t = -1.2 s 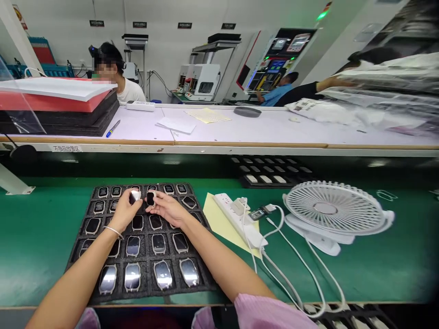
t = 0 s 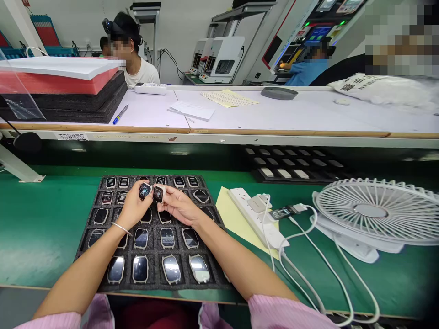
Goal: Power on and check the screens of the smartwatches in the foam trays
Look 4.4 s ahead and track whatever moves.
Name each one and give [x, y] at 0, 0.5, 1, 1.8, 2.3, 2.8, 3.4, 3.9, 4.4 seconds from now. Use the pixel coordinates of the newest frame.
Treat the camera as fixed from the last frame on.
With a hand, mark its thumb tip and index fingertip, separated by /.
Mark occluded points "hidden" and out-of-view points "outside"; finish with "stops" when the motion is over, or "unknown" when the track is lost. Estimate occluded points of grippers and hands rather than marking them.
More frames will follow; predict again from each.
square smartwatch with silver case: [144, 191] [146, 192] [147, 192] [147, 192] [147, 192] [147, 191] [151, 191] [152, 193] [153, 194]
square smartwatch with silver case: [158, 194] [160, 194] [160, 194] [160, 194] [161, 194] [163, 191] [166, 191] stops
right hand: [163, 197]/[154, 188] [164, 196]/[155, 187] [164, 196]/[155, 186] [165, 197]/[156, 188] [166, 197]/[156, 187] [167, 193]/[159, 185] [166, 193]/[162, 183] stops

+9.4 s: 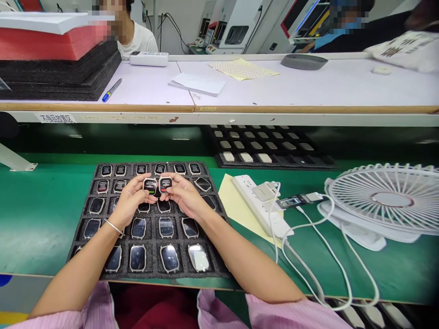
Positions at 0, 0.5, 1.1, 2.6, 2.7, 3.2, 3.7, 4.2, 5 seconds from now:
square smartwatch with silver case: [150, 186] [149, 185] [148, 184] [152, 188] [152, 188] [151, 188] [146, 184] [145, 165] hidden
square smartwatch with silver case: [165, 185] [164, 184] [164, 183] [167, 186] [167, 186] [167, 185] [167, 182] [168, 165] hidden
left hand: [152, 191]/[150, 175] [154, 194]/[150, 174] [153, 194]/[149, 174] [154, 190]/[152, 177] [153, 191]/[152, 177] [151, 191]/[151, 177] [147, 188]/[145, 172] [146, 172]/[144, 149] unknown
right hand: [166, 190]/[161, 176] [166, 195]/[161, 176] [164, 193]/[161, 175] [163, 190]/[162, 177] [164, 192]/[162, 177] [165, 194]/[161, 177] [167, 190]/[164, 172] [174, 152]/[165, 150] unknown

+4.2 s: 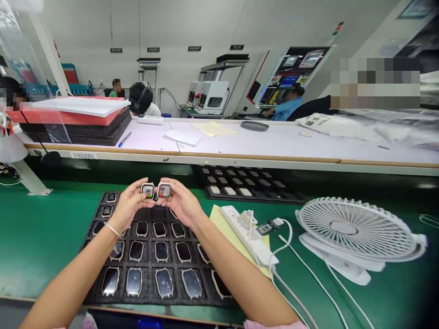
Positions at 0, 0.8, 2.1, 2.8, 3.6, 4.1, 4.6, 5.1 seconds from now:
square smartwatch with silver case: [147, 190] [144, 119] [149, 204] [148, 148] [154, 74] [156, 50] [147, 91] [146, 193]
square smartwatch with silver case: [164, 191] [172, 116] [162, 204] [160, 213] [160, 215] [160, 216] [160, 215] [163, 209]
left hand: [148, 195]/[147, 179] [148, 130]/[145, 95] [149, 207]/[149, 193] [142, 144]/[148, 136] [105, 31]/[154, 55] outside/[157, 25] [155, 96]/[146, 72] [151, 199]/[146, 181]
right hand: [168, 182]/[162, 180] [172, 124]/[167, 99] [164, 212]/[159, 197] [159, 212]/[156, 207] [158, 212]/[154, 208] [158, 213]/[154, 209] [158, 212]/[154, 209] [162, 214]/[159, 202]

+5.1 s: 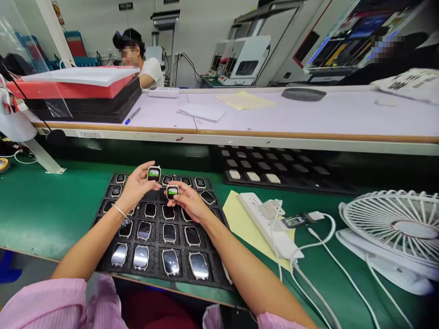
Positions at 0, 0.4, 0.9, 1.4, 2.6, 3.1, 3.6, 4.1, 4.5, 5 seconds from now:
square smartwatch with silver case: [154, 175] [154, 187] [156, 189] [158, 191] stops
left hand: [158, 181]/[154, 162] [160, 191]/[156, 179] [161, 192]/[157, 181] [164, 194]/[160, 184] [160, 195]/[159, 183] [160, 196]/[160, 183] [160, 191]/[162, 185] [162, 191]/[162, 186] [162, 196]/[161, 183] [163, 196]/[162, 184]

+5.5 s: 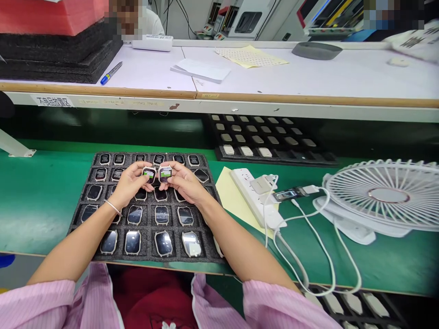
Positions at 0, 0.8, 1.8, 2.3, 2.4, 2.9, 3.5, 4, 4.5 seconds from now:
right hand: [165, 180]/[162, 166] [165, 171]/[161, 168] [162, 179]/[161, 164] [163, 177]/[162, 166] [163, 178]/[162, 166] [166, 181]/[161, 167] [163, 180]/[161, 168] [164, 172]/[161, 169] [162, 181]/[161, 165]

